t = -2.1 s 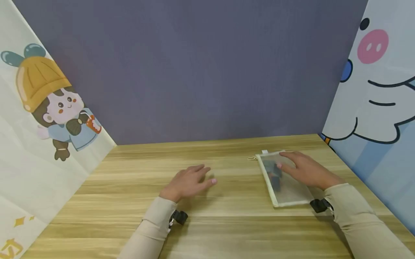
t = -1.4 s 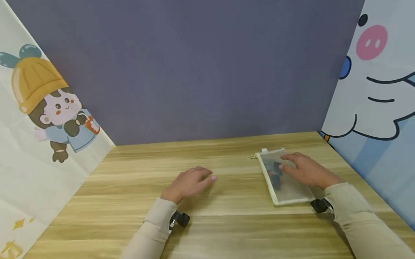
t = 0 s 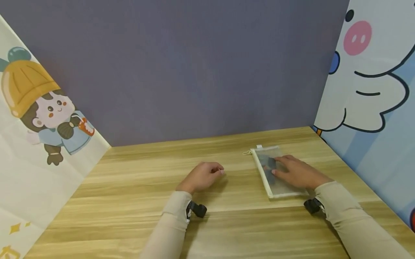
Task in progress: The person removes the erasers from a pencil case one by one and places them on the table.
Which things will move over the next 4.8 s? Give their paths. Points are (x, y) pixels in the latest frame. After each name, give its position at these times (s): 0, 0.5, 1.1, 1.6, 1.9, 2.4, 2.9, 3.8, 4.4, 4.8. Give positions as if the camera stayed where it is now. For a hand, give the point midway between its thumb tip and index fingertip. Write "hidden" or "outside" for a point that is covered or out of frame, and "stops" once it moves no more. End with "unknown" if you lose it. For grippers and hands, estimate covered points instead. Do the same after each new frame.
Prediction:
left hand: (226, 172) (235, 171) (244, 168) (247, 163) (250, 161) (251, 156) (250, 152) (250, 155) stops

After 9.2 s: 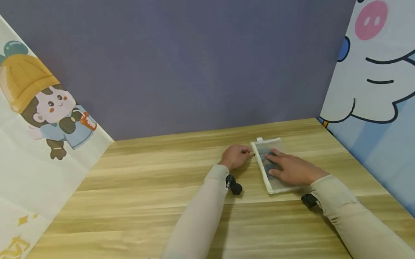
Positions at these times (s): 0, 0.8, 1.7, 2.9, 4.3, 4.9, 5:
left hand: (255, 154) (255, 156) (255, 155) (254, 156) (254, 162) (255, 165) (256, 165)

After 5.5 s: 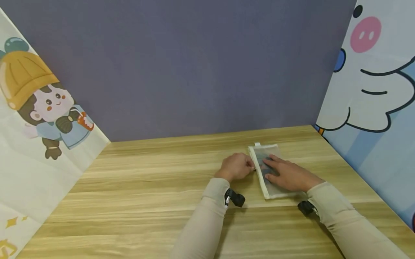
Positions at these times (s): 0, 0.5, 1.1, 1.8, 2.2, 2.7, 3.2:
left hand: (257, 170) (256, 170) (256, 173) (258, 176) stops

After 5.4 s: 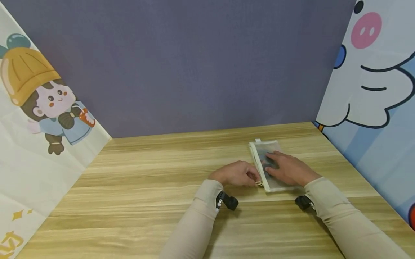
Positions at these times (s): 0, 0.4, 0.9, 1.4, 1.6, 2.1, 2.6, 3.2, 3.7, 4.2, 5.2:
right hand: (269, 162) (269, 162) (269, 162) (270, 161) (270, 162) (270, 163) (270, 163) (265, 159) (265, 162) (263, 161) (266, 152)

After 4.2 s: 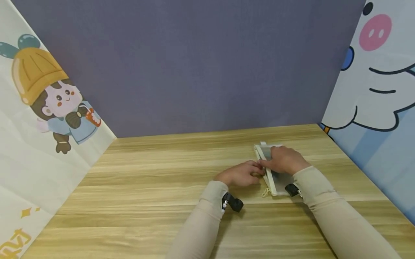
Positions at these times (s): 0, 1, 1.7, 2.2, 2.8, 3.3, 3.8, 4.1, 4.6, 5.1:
translucent mesh pencil case: (282, 170) (283, 169) (282, 168) (282, 168) (284, 168) (284, 169) (283, 169) (281, 168) (282, 162) (282, 162)
right hand: (269, 163) (272, 153) (279, 157) (282, 156) (286, 156) (287, 158) (288, 159) (287, 159) (285, 154) (286, 155)

